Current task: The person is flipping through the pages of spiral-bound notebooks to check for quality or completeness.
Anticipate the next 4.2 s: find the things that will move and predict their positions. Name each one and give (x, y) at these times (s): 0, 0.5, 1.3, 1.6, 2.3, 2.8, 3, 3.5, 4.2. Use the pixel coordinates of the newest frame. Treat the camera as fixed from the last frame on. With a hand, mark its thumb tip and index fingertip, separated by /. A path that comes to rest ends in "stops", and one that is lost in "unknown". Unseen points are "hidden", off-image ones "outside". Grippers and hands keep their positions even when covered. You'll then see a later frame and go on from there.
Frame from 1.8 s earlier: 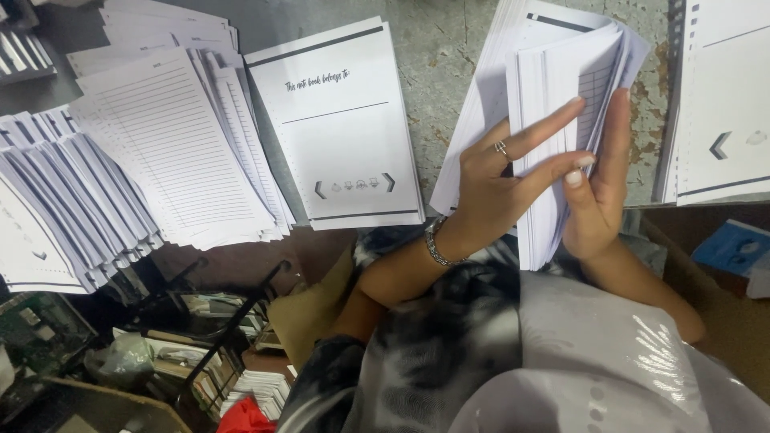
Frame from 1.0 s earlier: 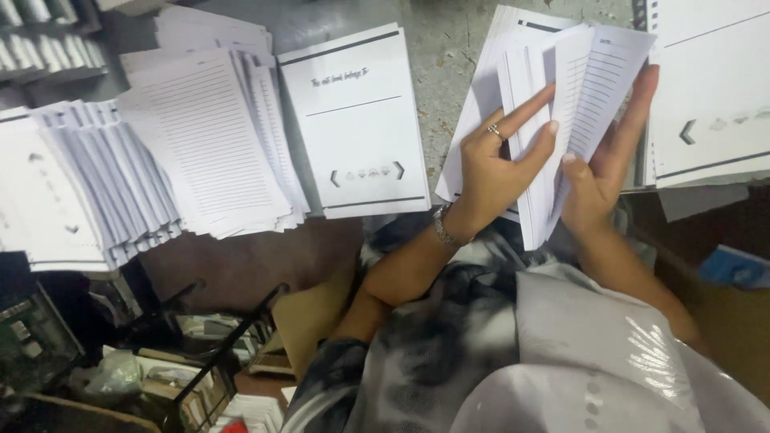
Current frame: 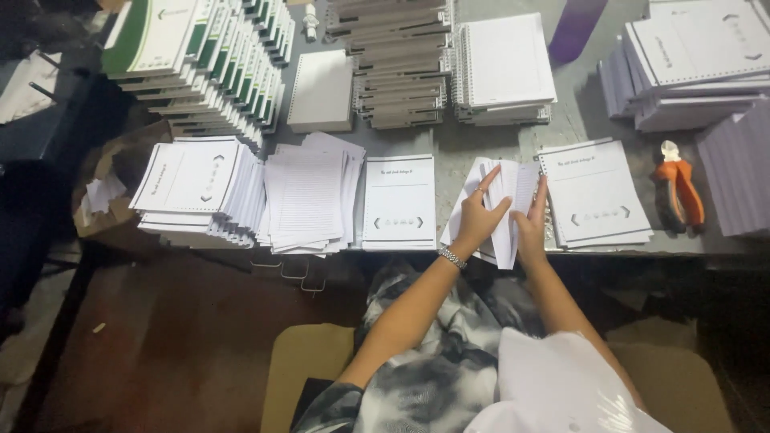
stack of lined notebook pages: (500, 209) (496, 211) (499, 206) (497, 194) (503, 185) (503, 186) (502, 186) (495, 200) (495, 203)
left hand: (511, 202)/(500, 167) (507, 204)/(515, 194) (503, 200)/(513, 189) (504, 197)/(509, 184) (508, 199)/(506, 186) (508, 198)/(508, 191) (507, 192)/(508, 183) (505, 188)/(506, 182) (502, 194)/(508, 186)
right hand: (515, 214)/(549, 176) (514, 222)/(537, 180) (523, 200)/(529, 175) (515, 187)/(522, 165) (504, 190)/(524, 168) (509, 188)/(524, 164) (510, 184)/(525, 161) (509, 194)/(527, 167) (507, 199)/(524, 171)

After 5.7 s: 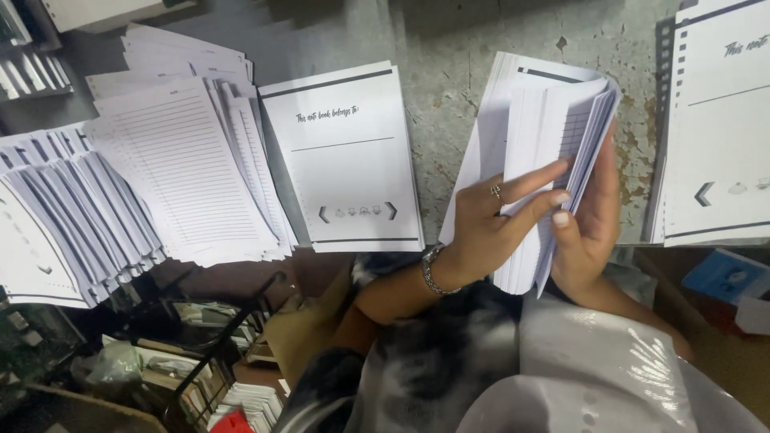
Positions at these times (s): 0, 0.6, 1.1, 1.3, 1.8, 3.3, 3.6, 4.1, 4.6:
left hand: (559, 197)/(562, 168) (556, 199)/(556, 170) (554, 197)/(554, 168) (548, 197)/(553, 169) (553, 202)/(556, 165) (542, 201)/(549, 172) stops
right hand: (555, 210)/(609, 136) (559, 209)/(612, 141) (558, 211)/(610, 140) (558, 212)/(609, 142) (561, 211)/(609, 141) (541, 209)/(580, 148) stops

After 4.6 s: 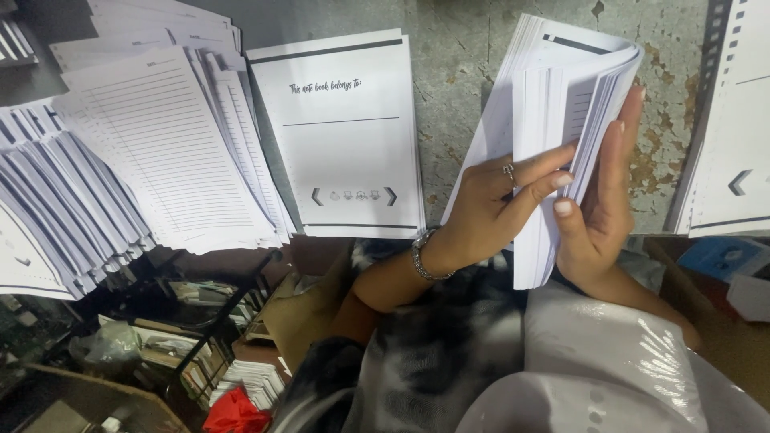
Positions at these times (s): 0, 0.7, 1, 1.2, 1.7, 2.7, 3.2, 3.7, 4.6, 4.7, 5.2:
left hand: (559, 182)/(573, 152) (562, 178)/(569, 147) (563, 171)/(581, 147) (573, 180)/(581, 149) (552, 180)/(577, 150) (565, 188)/(573, 166) (564, 186)/(574, 165) (565, 173)/(583, 138) (570, 185)/(579, 154) stops
right hand: (565, 194)/(618, 126) (572, 197)/(622, 125) (580, 197)/(634, 122) (581, 200)/(634, 120) (610, 213)/(627, 125) (575, 192)/(630, 131) (576, 192)/(630, 129) (576, 191)/(631, 128) (578, 194)/(630, 133) stops

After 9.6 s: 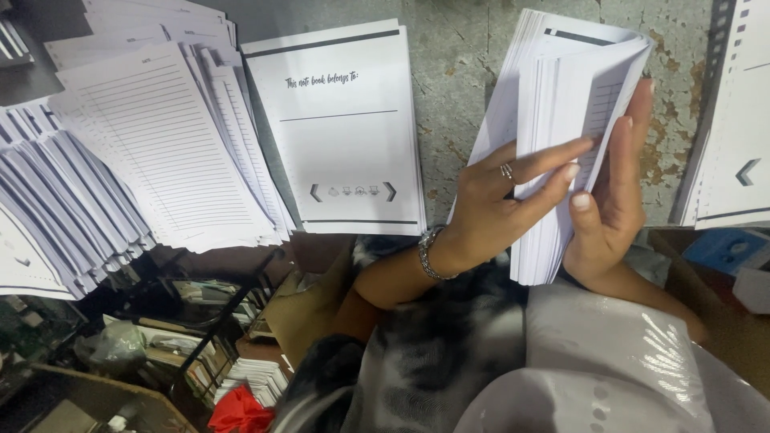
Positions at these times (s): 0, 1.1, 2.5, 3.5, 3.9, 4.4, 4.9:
stack of lined notebook pages: (563, 144) (563, 148) (540, 204) (546, 206) stops
left hand: (567, 169)/(580, 146) (575, 181)/(580, 148) (577, 215)/(582, 184) (586, 228)/(603, 211) (587, 220)/(604, 207) (590, 222)/(608, 208) (591, 206)/(598, 177)
right hand: (583, 189)/(626, 120) (582, 190)/(627, 120) (580, 192)/(636, 132) (594, 184)/(649, 122) (594, 188)/(651, 125) (596, 191)/(658, 126) (585, 192)/(652, 131)

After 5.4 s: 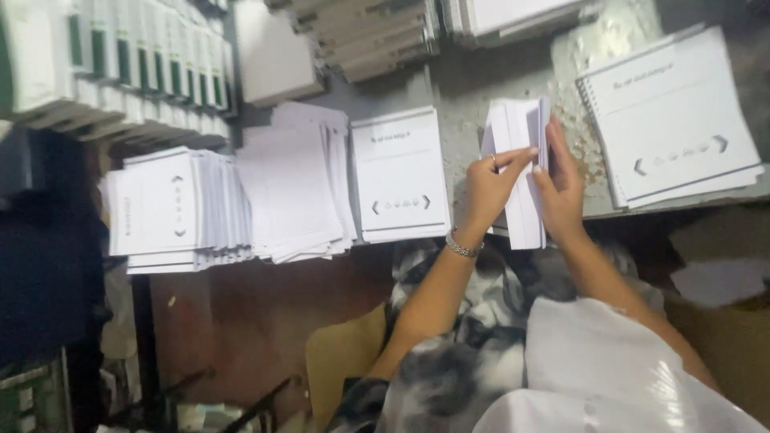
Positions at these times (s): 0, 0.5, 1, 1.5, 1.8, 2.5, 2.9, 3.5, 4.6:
stack of lined notebook pages: (519, 168) (523, 151) (521, 148) (522, 150) (522, 151) (523, 145) (522, 150) (526, 157) (527, 158)
left hand: (535, 148)/(532, 148) (537, 156)/(534, 147) (537, 161)/(534, 147) (538, 163)/(535, 151) (538, 162)/(535, 151) (533, 153)/(536, 139) (539, 157)/(537, 144) (531, 168)/(541, 153) (534, 171)/(537, 160)

